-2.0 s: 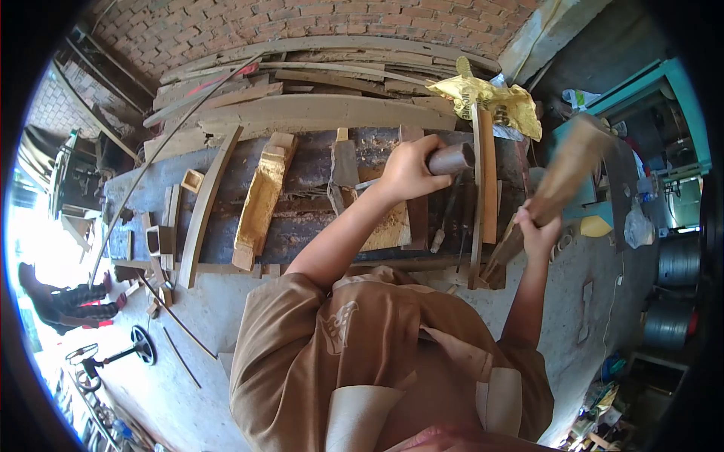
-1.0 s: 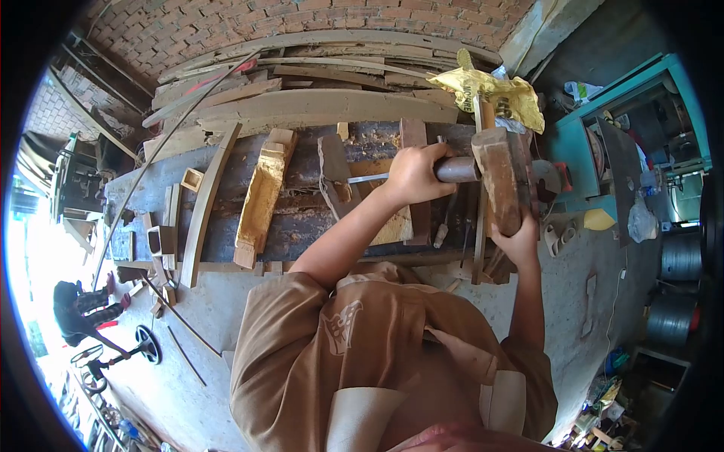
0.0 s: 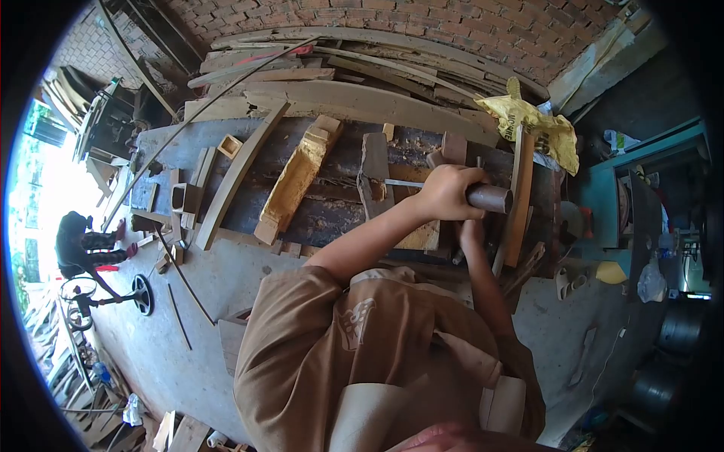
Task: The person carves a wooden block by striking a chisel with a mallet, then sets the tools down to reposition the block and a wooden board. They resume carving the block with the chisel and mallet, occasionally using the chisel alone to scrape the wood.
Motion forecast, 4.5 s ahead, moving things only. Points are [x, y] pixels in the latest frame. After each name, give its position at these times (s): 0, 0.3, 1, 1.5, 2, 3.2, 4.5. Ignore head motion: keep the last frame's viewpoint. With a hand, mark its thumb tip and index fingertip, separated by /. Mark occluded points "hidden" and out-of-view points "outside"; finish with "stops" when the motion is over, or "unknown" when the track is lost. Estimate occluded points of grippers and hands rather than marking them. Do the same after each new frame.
chisel with brown wooden handle: [446, 191] [447, 194] [440, 184] [437, 179] [460, 187] [487, 200] [473, 182]
dark wooden block with carved notch: [374, 176] [374, 176] [374, 173] [389, 170] [393, 171] [402, 196] [405, 193]
left hand: [479, 209]/[482, 186] [480, 213]/[484, 190] [403, 191]/[367, 148] [404, 198]/[383, 151] [404, 198]/[382, 153] [401, 176]/[398, 152] [397, 178]/[402, 158]
right hand: [473, 204]/[471, 197] [475, 197]/[481, 184] [481, 182]/[490, 161] [490, 163]/[494, 158] [515, 187]/[514, 177] [543, 193]/[541, 184] [509, 161]/[511, 160]

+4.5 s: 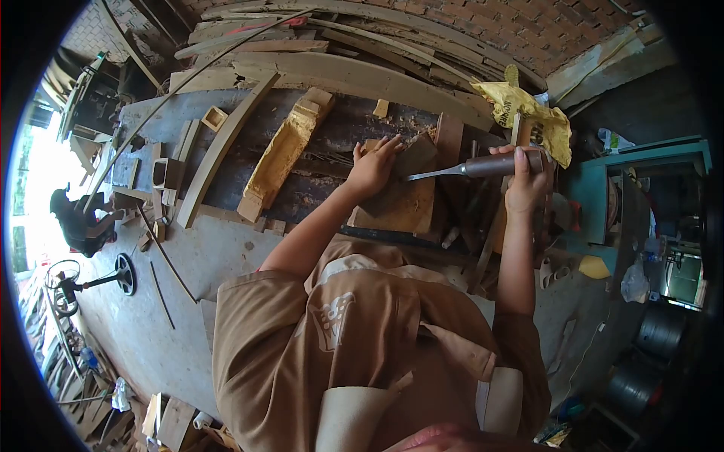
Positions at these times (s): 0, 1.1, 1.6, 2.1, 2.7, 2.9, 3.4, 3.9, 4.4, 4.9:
chisel with brown wooden handle: [474, 168] [470, 185] [474, 185] [474, 182] [473, 178] [472, 178] [471, 170] [482, 166] [475, 172] [470, 165]
wooden club mallet: [456, 203] [456, 203] [456, 203] [456, 203] [456, 203] [456, 203] [456, 203] [456, 203] [449, 203] [496, 162]
dark wooden block with carved notch: [399, 174] [398, 175] [396, 168] [395, 169] [395, 169] [396, 169] [396, 168] [398, 159] stops
left hand: [392, 157]/[397, 137] [394, 162]/[400, 149] [381, 160]/[380, 141] stops
right hand: [514, 151]/[516, 150] [519, 169]/[519, 168] [527, 173]/[526, 174] unknown

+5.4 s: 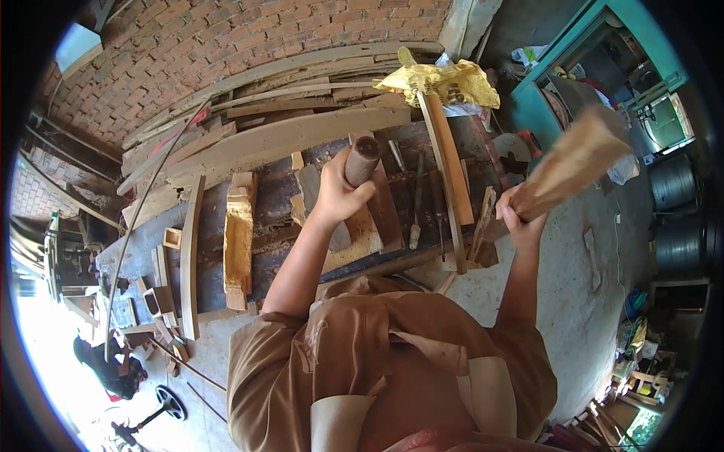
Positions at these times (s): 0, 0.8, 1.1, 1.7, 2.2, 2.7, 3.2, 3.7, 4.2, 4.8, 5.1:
chisel with brown wooden handle: [355, 172] [374, 179] [375, 178] [382, 187] [381, 188] [377, 177] [375, 180] [371, 183] [365, 189] [383, 191] [387, 196]
wooden club mallet: [557, 176] [571, 182] [494, 167] [530, 178] [456, 176] [467, 176] [405, 195] [352, 194] stops
left hand: [371, 180]/[366, 161] [390, 188]/[382, 165] [394, 187]/[386, 165] [404, 191]/[400, 170] [403, 194]/[398, 172] [395, 183]/[389, 163] [391, 186]/[386, 163] [391, 184]/[383, 165] [310, 173]/[294, 163] [307, 182]/[293, 176] [308, 183]/[294, 181]
right hand: [492, 211]/[502, 192] [507, 211]/[515, 195] [498, 209]/[507, 190] [481, 209]/[486, 200] [471, 215]/[475, 203] [470, 215]/[476, 197] [402, 209]/[416, 204] [390, 169]/[390, 154] [396, 157]/[385, 149] [427, 159]/[424, 161] [432, 168]/[432, 169]

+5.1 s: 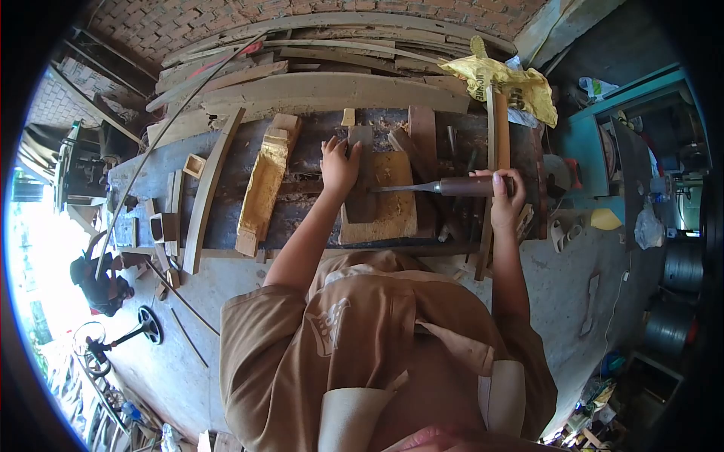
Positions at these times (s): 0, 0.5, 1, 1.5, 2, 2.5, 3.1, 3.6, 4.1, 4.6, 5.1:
chisel with brown wooden handle: [442, 186] [450, 183] [447, 179] [445, 178] [440, 186] [448, 177] [432, 168] [434, 153] [445, 174] stops
wooden club mallet: [424, 173] [424, 173] [424, 173] [424, 173] [424, 173] [424, 173] [424, 173] [424, 173] [428, 188] [513, 149] [575, 205]
dark wooden block with carved notch: [361, 176] [366, 174] [366, 174] [365, 174] [366, 175] [365, 175] [368, 177] [385, 192] stops
left hand: [358, 146]/[343, 139] [352, 144]/[339, 144] [353, 145]/[340, 145] [354, 144]/[340, 145] [353, 144]/[340, 145] [354, 144]/[339, 146] [364, 147]/[342, 135] [457, 168]/[457, 136] [467, 187]/[467, 163] [462, 186]/[466, 157] [462, 192]/[463, 163]
right hand: [496, 174]/[495, 175] [504, 165]/[506, 165] [493, 155]/[498, 158] [494, 154]/[498, 157] [492, 158]/[493, 160] [499, 153]/[500, 156] [454, 136]/[464, 137] [467, 158]/[459, 89] [422, 194]/[437, 189] [486, 201]/[493, 185] [538, 233]/[553, 219]

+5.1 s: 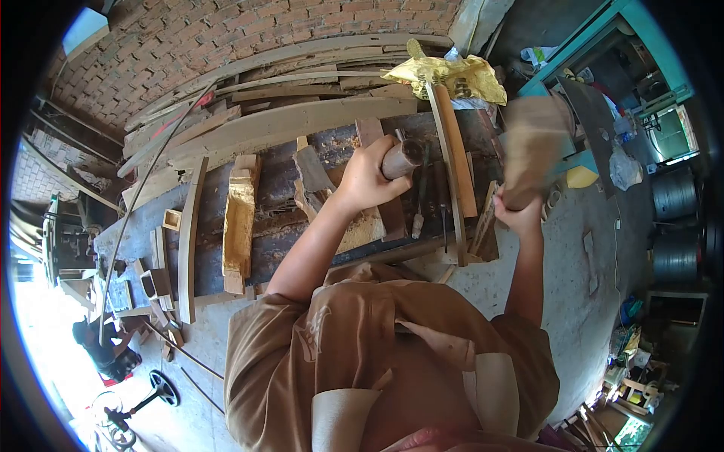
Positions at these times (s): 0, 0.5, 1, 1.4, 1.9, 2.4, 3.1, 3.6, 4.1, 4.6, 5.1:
wooden club mallet: [528, 162] [495, 175] [553, 161] [571, 173] [489, 162] [486, 154] [457, 160] [435, 161] [409, 183] [401, 182] [401, 182]
left hand: [405, 178]/[400, 152] [410, 179]/[404, 153] [407, 174]/[402, 150] [406, 177]/[402, 153] [407, 176]/[403, 152] [405, 173]/[401, 152] [407, 175]/[402, 153] [404, 175]/[400, 151] [402, 171]/[397, 150] [410, 179]/[399, 156] [319, 162]/[294, 146]
right hand: [498, 198]/[509, 180] [509, 203]/[521, 186] [508, 194]/[520, 179] [514, 194]/[525, 178] [497, 197]/[506, 181] [490, 195]/[503, 181] [481, 193]/[491, 176] [440, 189]/[457, 179] [407, 196]/[414, 183] [419, 154]/[396, 122] [409, 142]/[401, 137]

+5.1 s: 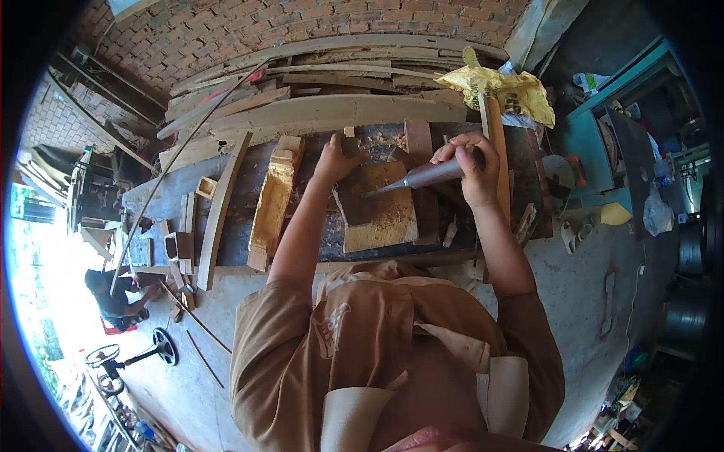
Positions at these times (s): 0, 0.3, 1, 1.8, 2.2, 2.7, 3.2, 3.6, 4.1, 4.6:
chisel with brown wooden handle: [420, 177] [425, 174] [439, 177] [430, 163] [413, 157] [430, 159] [435, 170] [421, 161] [409, 156] [378, 161]
left hand: [364, 155]/[341, 135] [362, 152]/[339, 136] [362, 155]/[339, 143] [365, 154]/[341, 142] [366, 154]/[342, 142] [369, 152]/[343, 141] [367, 153]/[340, 141] [375, 156]/[352, 142] [375, 155]/[350, 143] [357, 142]/[344, 137]
right hand: [459, 151]/[452, 145] [462, 145]/[457, 140] [492, 156]/[491, 154] [484, 134]/[485, 135] [444, 124]/[448, 121] [479, 122]/[478, 120] [485, 134]/[488, 134] [469, 127]/[468, 126] [447, 116]/[449, 117] [382, 130]/[386, 124]

